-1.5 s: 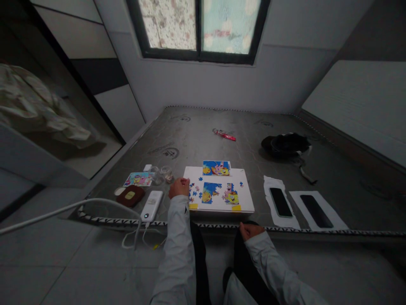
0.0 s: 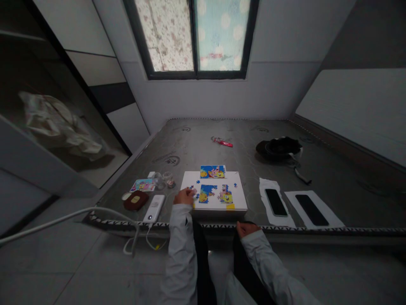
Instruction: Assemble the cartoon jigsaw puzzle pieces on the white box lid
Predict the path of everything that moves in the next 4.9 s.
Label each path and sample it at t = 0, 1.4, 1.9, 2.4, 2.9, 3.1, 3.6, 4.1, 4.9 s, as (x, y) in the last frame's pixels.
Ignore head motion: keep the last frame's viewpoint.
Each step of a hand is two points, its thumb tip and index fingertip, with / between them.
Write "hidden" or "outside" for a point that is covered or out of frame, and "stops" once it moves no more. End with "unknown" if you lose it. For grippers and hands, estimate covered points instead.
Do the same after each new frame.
left hand: (193, 193)/(193, 193) (182, 194)/(182, 194) (177, 194)/(176, 195) (181, 199)/(177, 198) (194, 195)/(196, 192) (193, 194)/(194, 192) (182, 190)/(183, 186) (190, 189)/(190, 186) (195, 192)/(194, 190)

